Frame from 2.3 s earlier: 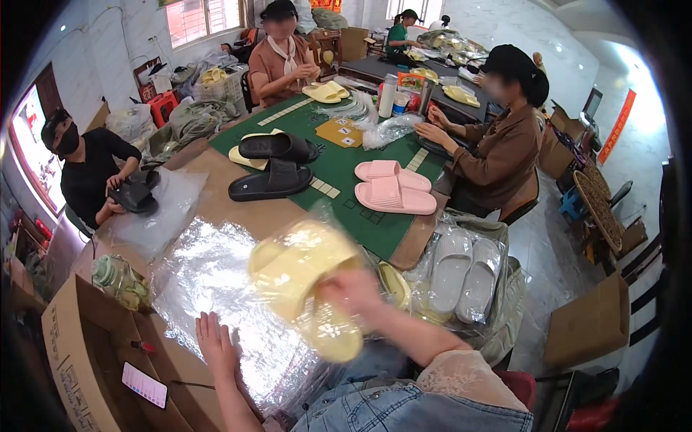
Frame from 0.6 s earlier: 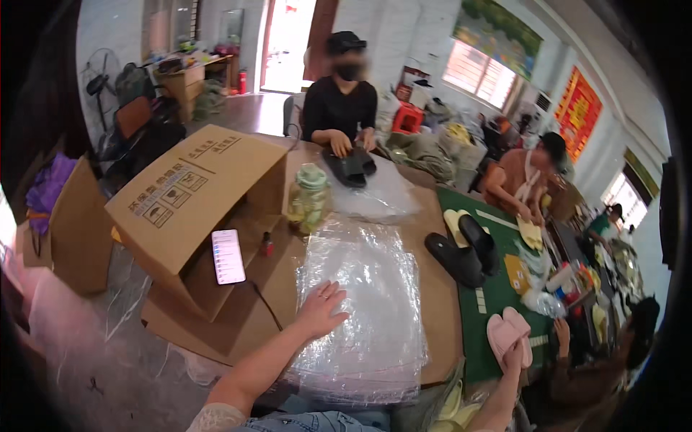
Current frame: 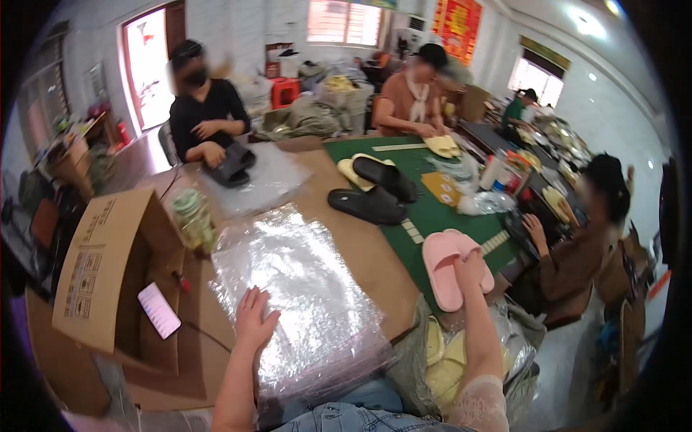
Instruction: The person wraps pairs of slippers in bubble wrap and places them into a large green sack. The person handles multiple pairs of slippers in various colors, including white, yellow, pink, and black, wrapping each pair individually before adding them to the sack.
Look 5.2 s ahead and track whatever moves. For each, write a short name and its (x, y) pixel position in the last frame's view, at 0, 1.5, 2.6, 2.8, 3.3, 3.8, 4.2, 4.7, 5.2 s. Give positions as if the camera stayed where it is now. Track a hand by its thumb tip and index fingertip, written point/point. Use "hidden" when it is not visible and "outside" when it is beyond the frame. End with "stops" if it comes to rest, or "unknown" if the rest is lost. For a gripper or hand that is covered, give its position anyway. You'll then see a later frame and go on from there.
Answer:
pair of pink slippers: (456, 267) (426, 280) (426, 280) (406, 298) (354, 342) (305, 292) stops
left hand: (275, 316)/(263, 296) (313, 328)/(312, 311) (305, 328)/(309, 313) (300, 322)/(307, 308) (327, 339)/(335, 318) (335, 361)/(349, 338) (288, 310)/(281, 287) stops
right hand: (453, 259)/(464, 258) (433, 276)/(437, 270) (430, 279)/(432, 273) (413, 295)/(410, 278) (355, 346)/(350, 332) (305, 294)/(309, 284) (298, 296)/(306, 282) (308, 329)/(312, 300) (345, 350)/(338, 346)

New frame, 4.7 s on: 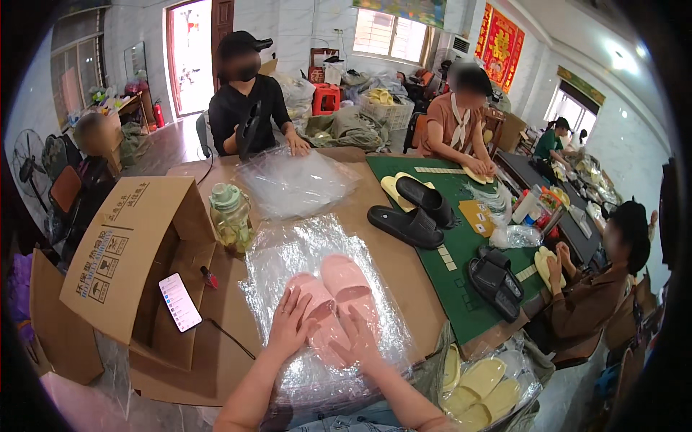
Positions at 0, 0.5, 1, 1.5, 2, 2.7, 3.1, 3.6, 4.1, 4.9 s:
pair of pink slippers: (333, 307) (334, 311) (332, 310) (338, 309) (341, 309) (332, 308) (331, 309) (332, 307) (430, 332) (484, 404)
clear plastic bag: (327, 300) (324, 304) (324, 301) (326, 300) (329, 301) (320, 300) (320, 301) (325, 300) (426, 324) (484, 401)
left hand: (314, 320)/(309, 296) (312, 320)/(308, 297) (310, 319)/(309, 298) (309, 319)/(308, 299) (309, 320)/(306, 298) (308, 321)/(304, 298) (311, 319)/(308, 298) (298, 312)/(293, 293) (284, 307)/(270, 286) (292, 317)/(282, 293)
right hand: (331, 343)/(340, 315) (371, 369)/(364, 365) (331, 308)/(344, 314) (333, 311)/(343, 314) (333, 312)/(346, 306) (333, 314)/(344, 312) (332, 314)/(345, 306) (329, 306)/(337, 305) (404, 336)/(409, 334) (465, 414)/(465, 411)

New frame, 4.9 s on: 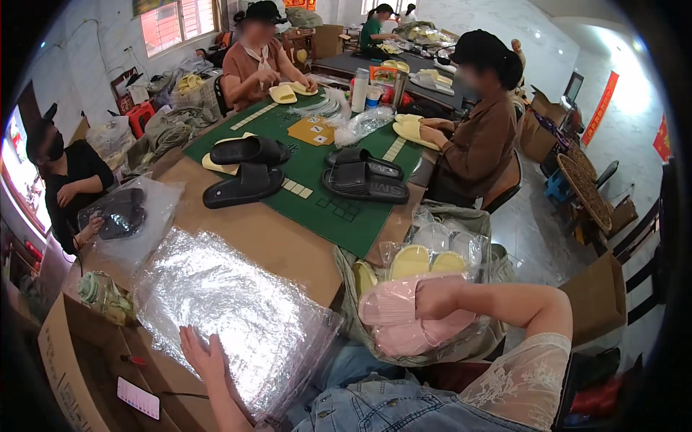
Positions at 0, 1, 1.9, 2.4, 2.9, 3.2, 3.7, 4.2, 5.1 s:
pair of pink slippers: (416, 313) (429, 273) stops
pair of black slippers: (364, 176) (364, 176) (350, 199) (238, 315) (247, 285) (281, 291) (298, 327) (301, 361) (298, 334)
clear plastic bag: (416, 309) (424, 273) stops
clear plastic bag: (232, 313) (232, 313) (192, 329) (192, 334) (183, 349) (188, 341) (187, 330) (174, 329) (172, 336)
right hand: (427, 312)/(426, 309) (423, 212)/(419, 209) (351, 189)/(355, 183) (253, 294)/(257, 282) (254, 269)/(256, 261) (295, 275)/(292, 269) (318, 319)/(318, 309) (326, 349)/(322, 340) (315, 325)/(317, 315)

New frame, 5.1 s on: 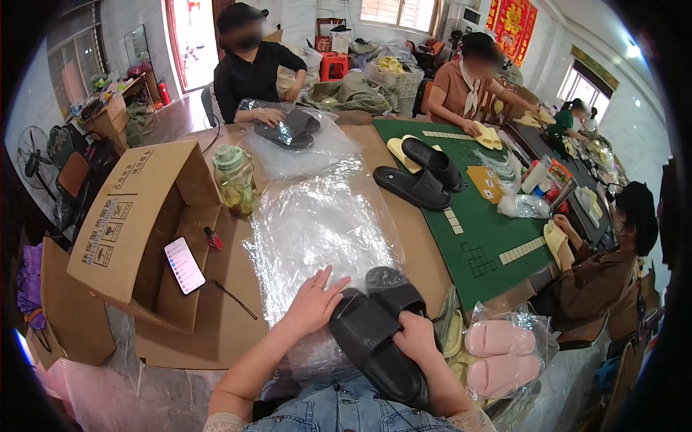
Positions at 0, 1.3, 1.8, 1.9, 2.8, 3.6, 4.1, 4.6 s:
pair of black slippers: (383, 329) (335, 266) (342, 268) (343, 268) (342, 269) (341, 270) (339, 268) (344, 272)
clear plastic bag: (322, 259) (341, 258) (341, 260) (339, 260) (338, 259) (337, 260) (335, 258) (339, 271)
left hand: (338, 295)/(347, 277) (344, 330)/(364, 313) (321, 287)/(325, 263) (313, 275)/(314, 251) (306, 273)/(306, 248) (308, 272)/(306, 248) (308, 271)/(306, 248) (306, 262)/(305, 241)
right hand: (393, 332)/(401, 326) (331, 270)/(341, 266) (329, 268)/(345, 259) (329, 268)/(346, 259) (330, 270)/(347, 263) (331, 269)/(347, 264) (330, 267)/(346, 259) (338, 327)/(342, 296)

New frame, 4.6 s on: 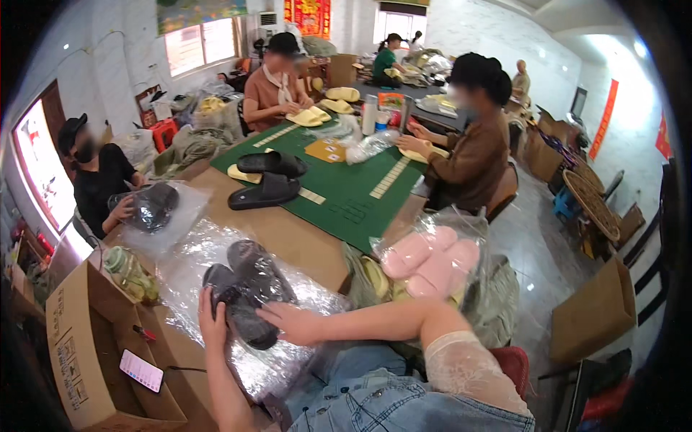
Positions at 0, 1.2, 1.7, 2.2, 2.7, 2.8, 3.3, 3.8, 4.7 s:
pair of pink slippers: (430, 259) (423, 286) (423, 301) (421, 305) (420, 306) (418, 312) (436, 303) stops
clear plastic bag: (430, 255) (419, 283) (423, 298) (421, 302) (420, 304) (418, 309) (435, 303) stops
large green woven sack: (438, 286) (438, 286) (438, 286) (438, 286) (427, 300) (428, 301) (428, 303) (421, 301) (410, 304)
left hand: (221, 305)/(209, 289) (374, 331)/(376, 330) (383, 380)/(389, 373) (371, 335)/(349, 312) (366, 344)/(345, 331) (361, 342)/(347, 332) (359, 342)/(348, 331) (360, 346)/(351, 332) (349, 349)/(341, 340)
right hand: (280, 337)/(262, 311) (422, 279)/(407, 253) (416, 308)/(404, 277) (406, 320)/(398, 283) (400, 337)/(394, 297) (400, 346)/(391, 310) (477, 283)/(476, 279) (473, 290)/(469, 299) (480, 219)/(473, 229)

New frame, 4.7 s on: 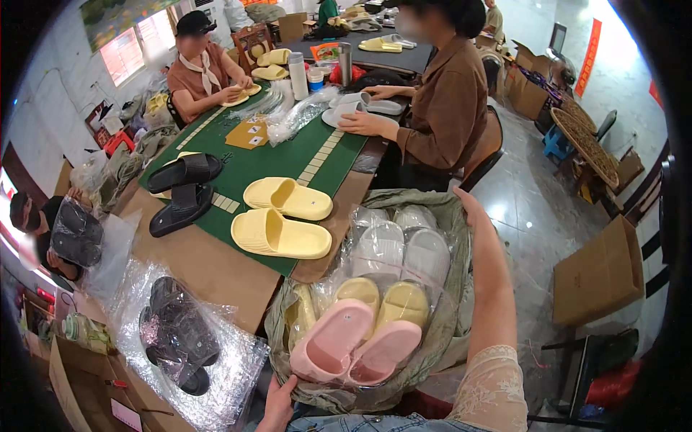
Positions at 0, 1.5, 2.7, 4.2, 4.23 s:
large green woven sack: (373, 302) (374, 300) (399, 303) (407, 265) (404, 263)
left hand: (294, 377)/(288, 364) (288, 373)/(283, 365) (313, 354)/(316, 348) (213, 289)/(228, 272) (208, 300)/(222, 281)
right hand: (454, 184)/(446, 197) (462, 217)/(465, 221) (496, 225)/(495, 219) (536, 103)/(529, 101) (538, 103)/(530, 101)

